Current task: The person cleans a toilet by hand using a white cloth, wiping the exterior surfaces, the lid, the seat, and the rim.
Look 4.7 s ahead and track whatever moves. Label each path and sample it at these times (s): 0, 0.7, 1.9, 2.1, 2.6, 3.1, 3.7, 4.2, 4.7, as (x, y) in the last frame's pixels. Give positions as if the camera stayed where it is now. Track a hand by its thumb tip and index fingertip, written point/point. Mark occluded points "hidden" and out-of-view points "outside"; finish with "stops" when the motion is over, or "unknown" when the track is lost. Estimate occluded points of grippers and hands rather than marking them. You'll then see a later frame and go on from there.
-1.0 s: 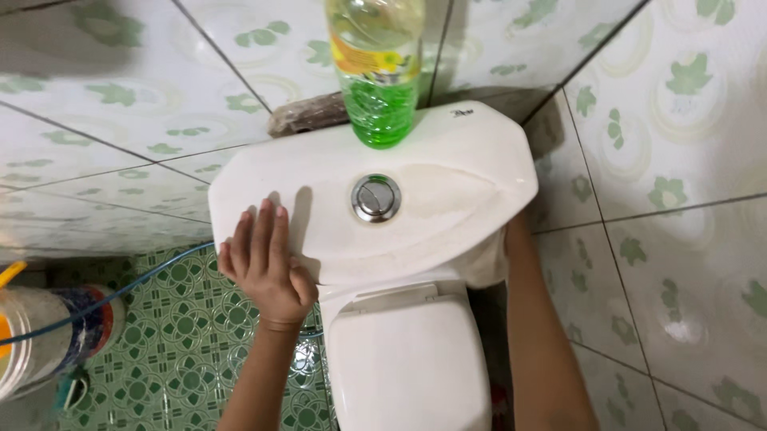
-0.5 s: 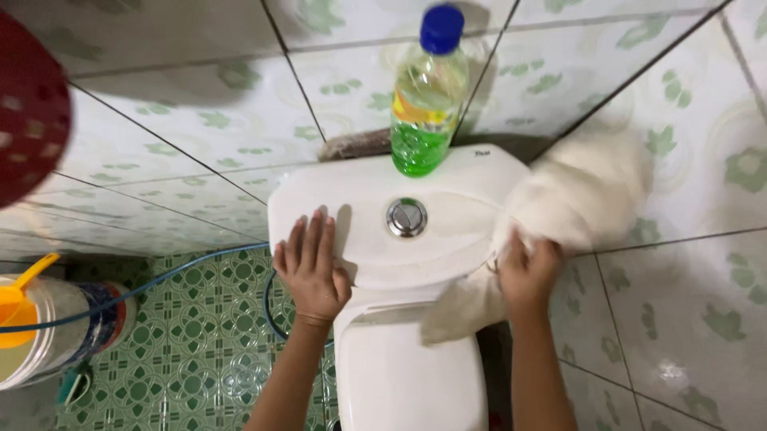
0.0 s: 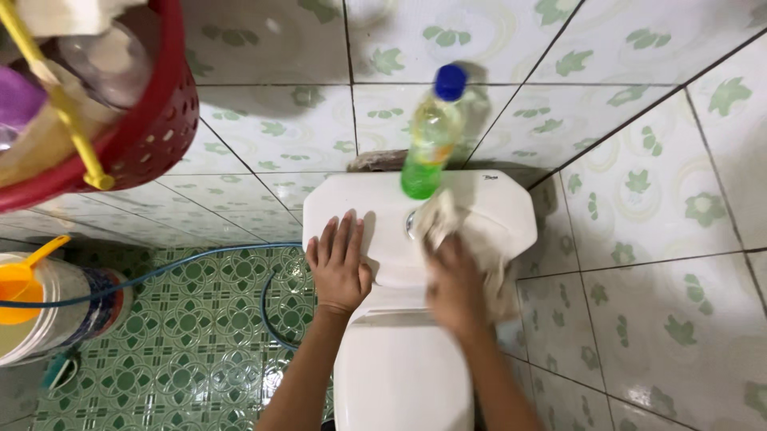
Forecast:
white cloth: (465, 243) (476, 235) (337, 252) (314, 248) (259, 230) (345, 269) (342, 257) (449, 267) (402, 270)
left hand: (362, 260)/(358, 221) (363, 264)/(354, 225) (342, 269)/(321, 230) (299, 268)/(274, 241) (277, 261)/(273, 241) (339, 276)/(301, 247) (343, 266)/(301, 242) (342, 268)/(304, 244) (347, 276)/(308, 252)
right hand: (438, 280)/(426, 239) (483, 249)/(481, 211) (364, 292)/(357, 254) (344, 244)/(337, 206) (308, 265)/(280, 232) (386, 281)/(373, 246) (377, 248)/(365, 215) (473, 259)/(482, 227) (415, 322)/(403, 283)

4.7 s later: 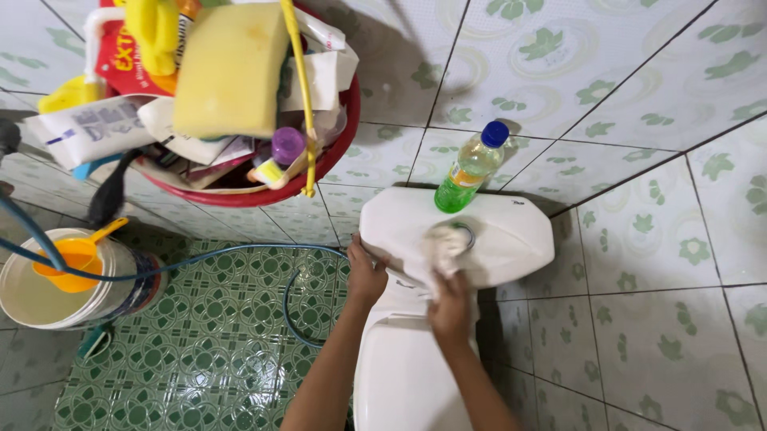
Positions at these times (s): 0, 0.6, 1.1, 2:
white cloth: (446, 251) (434, 323) (462, 288) (444, 349)
left hand: (385, 259)/(356, 235) (403, 352)/(386, 308) (406, 290)/(393, 262) outside
right hand: (439, 300)/(436, 267) (473, 280)/(500, 260) (513, 280)/(522, 276) outside

